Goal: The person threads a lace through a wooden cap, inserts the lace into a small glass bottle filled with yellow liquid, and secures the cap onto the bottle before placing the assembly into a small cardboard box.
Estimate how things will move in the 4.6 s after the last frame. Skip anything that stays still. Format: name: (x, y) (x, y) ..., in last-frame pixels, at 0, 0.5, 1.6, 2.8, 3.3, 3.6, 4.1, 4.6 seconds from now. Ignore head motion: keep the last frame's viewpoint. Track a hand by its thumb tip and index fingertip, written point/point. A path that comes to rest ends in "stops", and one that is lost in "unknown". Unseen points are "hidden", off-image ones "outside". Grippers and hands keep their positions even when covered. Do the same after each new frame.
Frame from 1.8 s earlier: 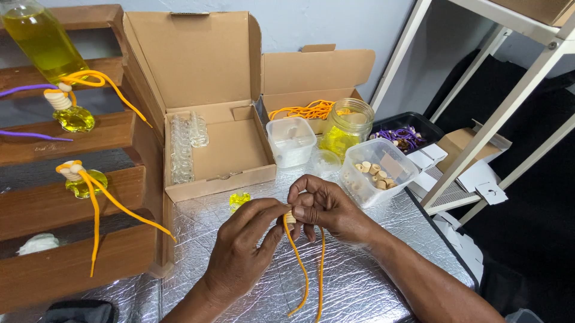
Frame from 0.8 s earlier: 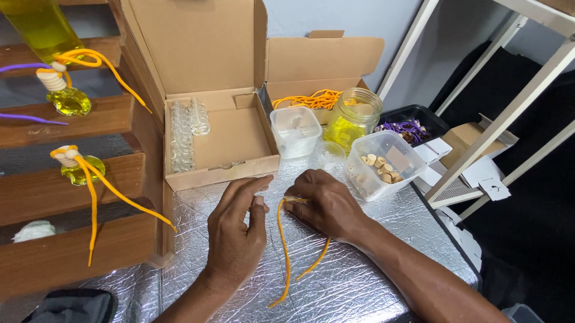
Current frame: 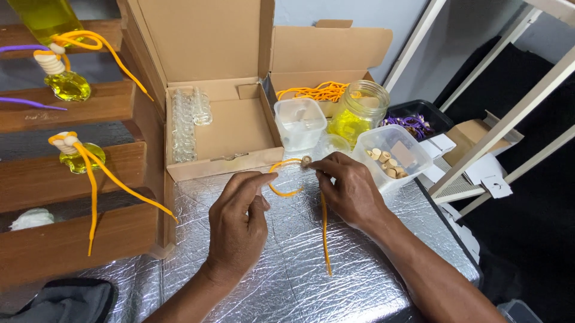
orange lace: (292, 192) (292, 195) (306, 237) (301, 231) (303, 226) (306, 228) (303, 221) (301, 220)
ribbed wooden cap: (306, 162) (299, 169) (293, 198) (290, 200) (296, 193) (298, 192) (290, 196) (285, 196)
left hand: (247, 199)/(275, 178) (271, 199)/(282, 185) (289, 200)/(289, 200) (281, 193)/(286, 204) (279, 189)/(286, 195) (302, 209)/(294, 190) (285, 196)/(294, 193) (283, 198)/(290, 195)
right hand: (319, 174)/(307, 164) (298, 168)/(302, 170) (299, 205)/(294, 194) (295, 205)/(296, 205) (298, 197)/(294, 186) (300, 195)/(297, 188) (303, 202)/(298, 193) (308, 205)/(296, 196)

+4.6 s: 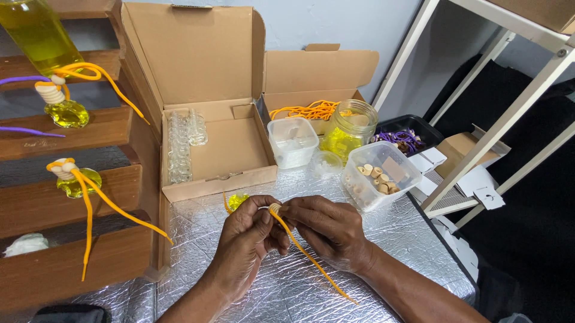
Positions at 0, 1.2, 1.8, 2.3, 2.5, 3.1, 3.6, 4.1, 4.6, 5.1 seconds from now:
orange lace: (290, 233) (290, 232) (280, 240) (277, 243) (277, 245) (267, 242) (261, 249) (268, 251) (272, 255) (273, 256)
ribbed wooden cap: (275, 210) (274, 211) (270, 223) (266, 229) (266, 232) (264, 228) (260, 229) (269, 233) stops
left hand: (273, 212)/(280, 209) (274, 212)/(277, 210) (268, 230)/(272, 221) (266, 233)/(268, 230) (265, 236)/(267, 233) (259, 228)/(265, 226) (255, 225)/(267, 229) (261, 229)/(272, 236) (269, 231)/(276, 236) (269, 231)/(275, 234)
right hand: (296, 218)/(284, 210) (298, 216)/(281, 212) (304, 225)/(279, 221) (295, 234)/(273, 227) (295, 231)/(273, 227) (294, 231)/(290, 233) (300, 289)/(312, 280) (292, 230)/(286, 221) (287, 230)/(280, 223) (288, 225)/(285, 226)

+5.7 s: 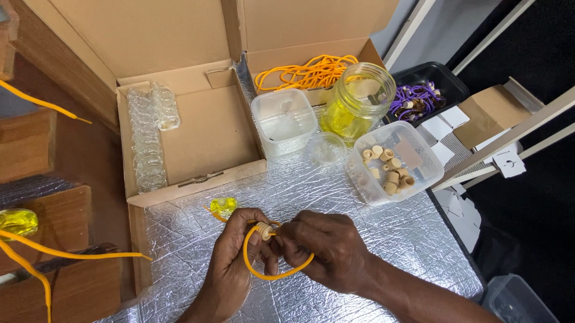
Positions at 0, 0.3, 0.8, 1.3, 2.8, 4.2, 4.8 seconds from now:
orange lace: (261, 275) (260, 278) (262, 276) (275, 254) (274, 227) stops
left hand: (260, 232)/(269, 229) (260, 231)/(271, 229) (262, 233)/(273, 229) (266, 227)/(273, 228) (264, 229)/(280, 244) stops
right hand: (282, 240)/(281, 237) (286, 240)/(287, 243) (288, 237)/(290, 242) (279, 227)/(279, 232) (287, 232)/(285, 235) (281, 254)/(269, 235) (276, 258)/(276, 245)

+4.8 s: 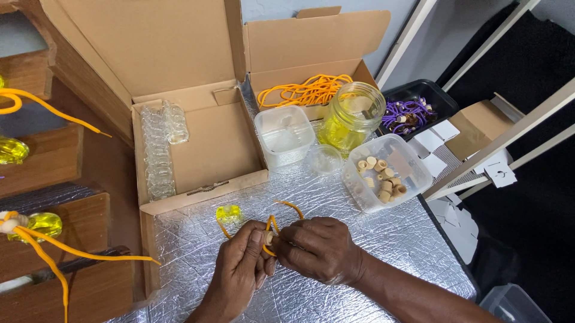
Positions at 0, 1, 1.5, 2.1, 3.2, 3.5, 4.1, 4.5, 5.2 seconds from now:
orange lace: (271, 226) (272, 223) (269, 223) (272, 225) (286, 245) (304, 225) (368, 243) (312, 245) (282, 243)
ribbed wooden cap: (267, 238) (269, 235) (265, 237) (266, 239) (280, 241) (280, 245) (280, 249) (279, 252) (267, 246)
left hand: (260, 232)/(277, 245) (260, 229)/(275, 245) (256, 230)/(275, 243) (262, 231)/(277, 246) (283, 252)/(288, 224) (286, 255)/(287, 250) (286, 261)/(289, 253) (280, 262)/(282, 261) (274, 248)/(281, 251)
right hand: (274, 256)/(275, 245) (273, 250)/(273, 237) (276, 248)/(270, 235) (270, 254)/(269, 239) (289, 223)/(290, 236) (322, 197)/(309, 212) (475, 236)/(465, 241) (351, 257)/(340, 271) (278, 260)/(264, 237)

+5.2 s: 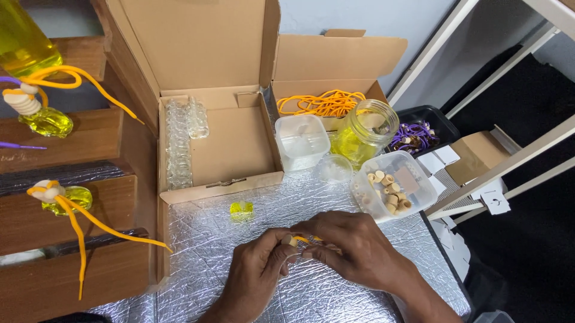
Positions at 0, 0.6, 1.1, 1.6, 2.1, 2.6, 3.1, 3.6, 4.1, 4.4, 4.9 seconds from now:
orange lace: (303, 240) (318, 246) (322, 238) (310, 242) (280, 238) (209, 272) (261, 282) (221, 303) (290, 291) (278, 294) (273, 297)
ribbed wooden cap: (288, 240) (308, 250) (309, 243) (300, 247) (317, 231) (317, 213) (304, 217) (301, 239) (304, 243) (299, 243) (294, 245)
left hand: (292, 245)/(296, 249) (300, 262)/(308, 214) (294, 251)/(284, 256) (288, 258)/(288, 268) (243, 243)/(252, 257) unknown
right hand: (304, 252)/(289, 230) (301, 265)/(294, 249) (305, 265)/(301, 239) (296, 261)/(289, 243) (309, 245)/(306, 227) (306, 226)/(309, 214) (299, 229)/(300, 211) (309, 240)/(300, 235) (310, 242)/(314, 249) (316, 246)/(310, 236) (313, 251)/(298, 243)

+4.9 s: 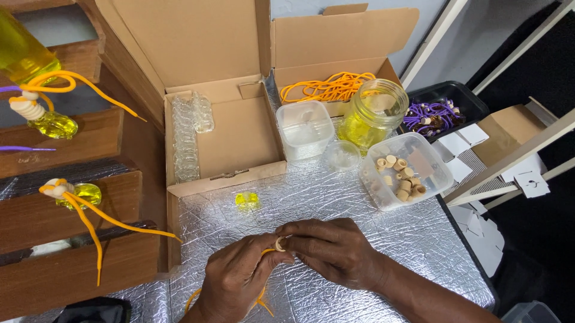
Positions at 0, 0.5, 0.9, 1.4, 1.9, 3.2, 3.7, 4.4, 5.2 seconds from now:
orange lace: (260, 298) (194, 300) (258, 308) (250, 311) (247, 312) (248, 304) stops
left hand: (290, 256)/(278, 241) (291, 257)/(281, 250) (285, 253)/(280, 248) (283, 258)/(281, 244) (283, 258)/(277, 252) (279, 260)/(280, 255) (277, 258)/(276, 256) (278, 252)/(278, 252) (276, 255)/(278, 264)
right hand: (297, 252)/(283, 243) (292, 246)/(281, 250) (292, 248)/(281, 247) (284, 257)/(279, 246) (283, 255)/(284, 254) (283, 264)/(285, 255) (285, 264)/(297, 258) (280, 258)/(287, 255) (293, 250)/(286, 245)

